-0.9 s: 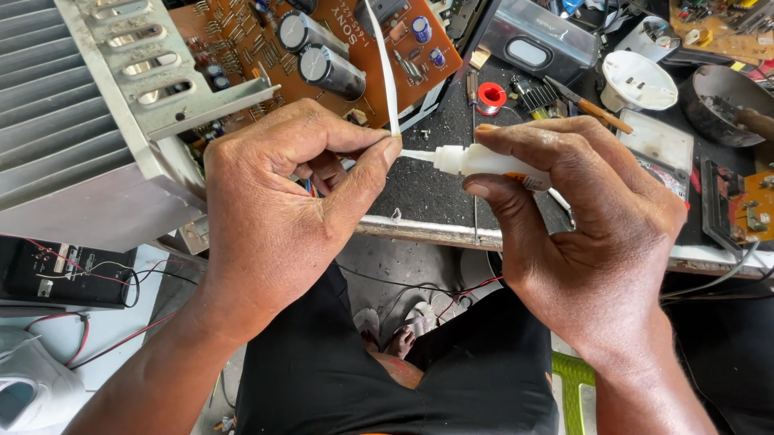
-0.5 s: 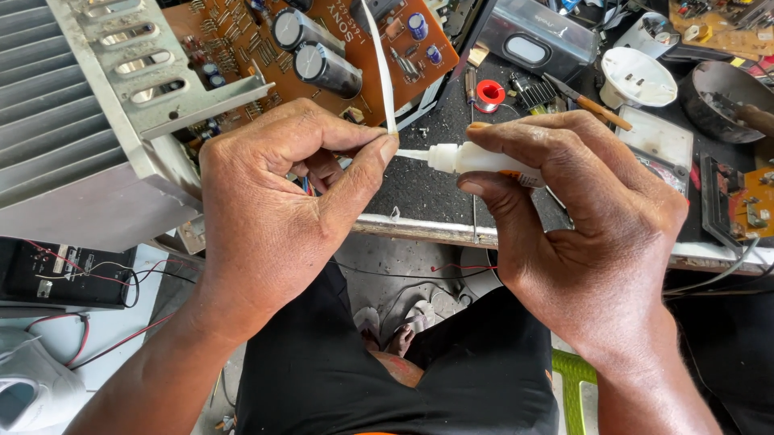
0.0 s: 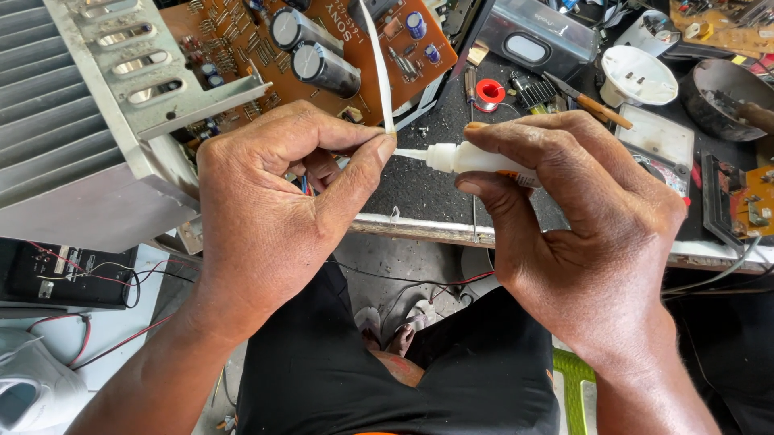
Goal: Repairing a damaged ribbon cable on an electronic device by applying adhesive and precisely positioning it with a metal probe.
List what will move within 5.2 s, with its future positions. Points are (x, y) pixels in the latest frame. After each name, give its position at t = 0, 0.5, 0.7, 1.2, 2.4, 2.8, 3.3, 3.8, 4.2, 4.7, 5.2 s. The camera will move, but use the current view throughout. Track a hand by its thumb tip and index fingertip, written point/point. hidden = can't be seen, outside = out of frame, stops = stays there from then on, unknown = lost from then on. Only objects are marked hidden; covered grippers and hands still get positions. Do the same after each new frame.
small white glue bottle: (478, 160) (482, 158) (478, 158) (479, 158) (464, 154) stops
right hand: (466, 161)/(476, 136) (471, 166)/(485, 137) (468, 162)/(476, 134) (471, 153)/(476, 135) (476, 144)/(461, 142) (479, 137)/(462, 139) (479, 139)/(464, 143) (485, 136)/(463, 142) (478, 142)/(459, 140) (486, 140)/(460, 140) (491, 143)/(460, 140)

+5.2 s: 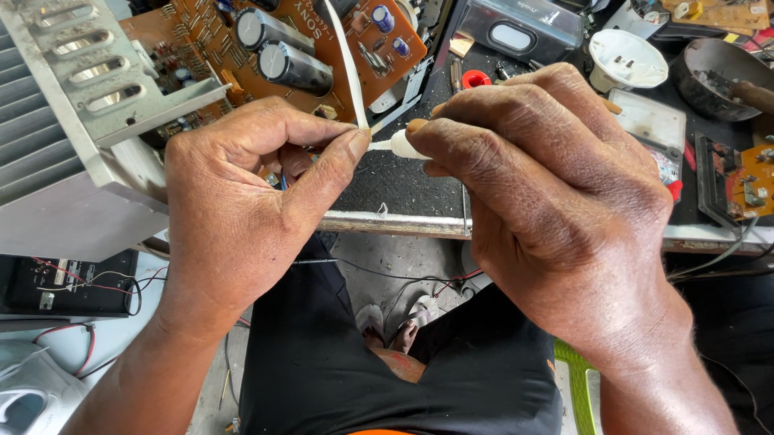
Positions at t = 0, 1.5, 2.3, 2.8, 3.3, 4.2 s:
small white glue bottle: (417, 149) (430, 165) (433, 188) (429, 186) (452, 183) (488, 164)
white flat ribbon cable: (351, 65) (334, 65) (330, 58) (327, 55) (312, 39) (299, 41)
left hand: (358, 134)/(360, 141) (333, 150)/(340, 146) (330, 151)/(340, 145) (332, 151)/(335, 145) (321, 153)/(334, 144) (311, 159)/(319, 166)
right hand: (447, 136)/(419, 135) (433, 159)/(431, 162) (428, 186)/(424, 183) (431, 189)/(436, 178) (447, 200)/(473, 174) (484, 174)/(506, 147)

